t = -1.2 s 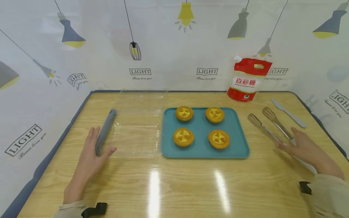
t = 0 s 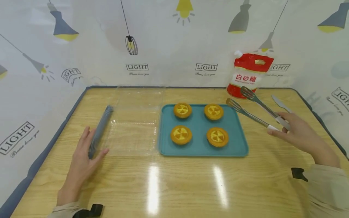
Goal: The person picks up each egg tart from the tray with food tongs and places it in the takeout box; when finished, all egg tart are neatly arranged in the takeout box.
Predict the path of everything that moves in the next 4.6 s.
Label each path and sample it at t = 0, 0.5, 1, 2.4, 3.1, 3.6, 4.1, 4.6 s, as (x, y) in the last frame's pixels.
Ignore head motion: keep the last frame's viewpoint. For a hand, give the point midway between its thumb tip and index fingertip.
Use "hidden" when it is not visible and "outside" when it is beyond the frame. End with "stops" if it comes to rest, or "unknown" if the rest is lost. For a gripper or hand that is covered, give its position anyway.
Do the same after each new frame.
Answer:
metal food tongs with white grips: (273, 120) (258, 122) (253, 124) (246, 126) (248, 124) (248, 124) (247, 122) (231, 117)
yellow egg tart: (214, 112) (214, 112) (214, 112) (214, 112) (215, 112) (214, 111) (212, 108) (193, 104)
right hand: (268, 121) (253, 123) (249, 125) (244, 126) (246, 125) (246, 124) (246, 123) (230, 118)

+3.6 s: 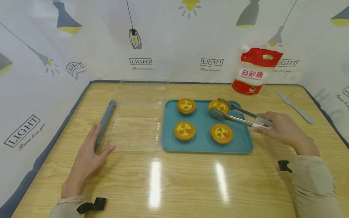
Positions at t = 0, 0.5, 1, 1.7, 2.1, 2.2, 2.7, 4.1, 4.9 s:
metal food tongs with white grips: (254, 121) (253, 119) (237, 114) (197, 112) (183, 114) (181, 115) (174, 117) (155, 115) (150, 117)
yellow egg tart: (219, 108) (217, 104) (197, 100) (156, 105) (143, 110) (141, 112) (136, 115) (124, 118) (122, 123)
right hand: (252, 122) (252, 120) (236, 115) (197, 113) (184, 116) (182, 116) (174, 118) (156, 115) (153, 118)

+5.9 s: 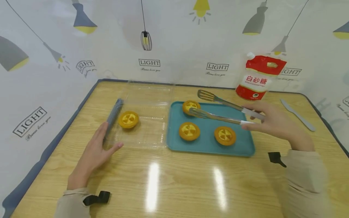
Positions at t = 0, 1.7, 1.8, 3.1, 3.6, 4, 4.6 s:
metal food tongs with white grips: (240, 116) (263, 151) (263, 151) (265, 150) (266, 149) (266, 144) (254, 133)
yellow egg tart: (225, 136) (225, 136) (225, 136) (226, 132) (227, 130) (226, 127) (214, 119)
right hand: (238, 116) (260, 149) (260, 149) (262, 148) (264, 147) (263, 144) (253, 136)

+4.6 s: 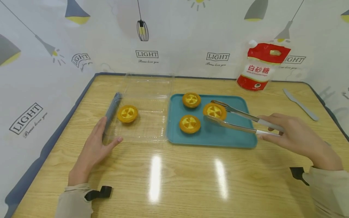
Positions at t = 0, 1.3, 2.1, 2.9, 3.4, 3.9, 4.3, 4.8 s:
metal food tongs with white grips: (256, 125) (209, 116) (188, 114) (179, 113) (174, 114) (182, 110) (207, 99) (228, 99)
yellow egg tart: (215, 112) (170, 108) (154, 110) (148, 112) (147, 115) stops
right hand: (255, 128) (209, 117) (189, 114) (179, 113) (175, 115) (183, 111) (206, 101) (227, 100)

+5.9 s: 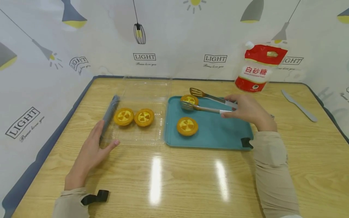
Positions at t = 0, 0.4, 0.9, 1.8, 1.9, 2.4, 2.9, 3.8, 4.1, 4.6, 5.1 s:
metal food tongs with white grips: (221, 107) (220, 108) (220, 109) (220, 108) (220, 108) (221, 106) (220, 104) (203, 109) (196, 114) (189, 120) (183, 123)
yellow egg tart: (189, 102) (189, 102) (189, 102) (189, 101) (189, 101) (187, 99) (182, 94) (163, 103) (158, 111) (151, 120) (147, 125)
right hand: (221, 107) (220, 109) (219, 110) (219, 110) (220, 109) (220, 107) (219, 105) (203, 111) (196, 116) (189, 121) (184, 123)

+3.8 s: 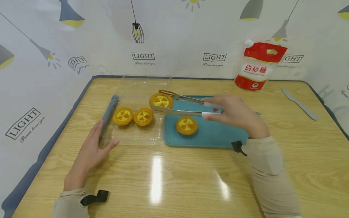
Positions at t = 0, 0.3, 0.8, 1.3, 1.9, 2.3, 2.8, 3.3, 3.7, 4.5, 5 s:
metal food tongs with white grips: (202, 108) (195, 113) (188, 119) (182, 122) (180, 124) stops
yellow egg tart: (161, 102) (156, 110) (149, 119) (146, 125) (144, 128) (144, 129) (143, 127) (142, 129) (141, 129) (143, 130) (145, 132)
right hand: (202, 110) (196, 115) (188, 120) (183, 122) (181, 125) stops

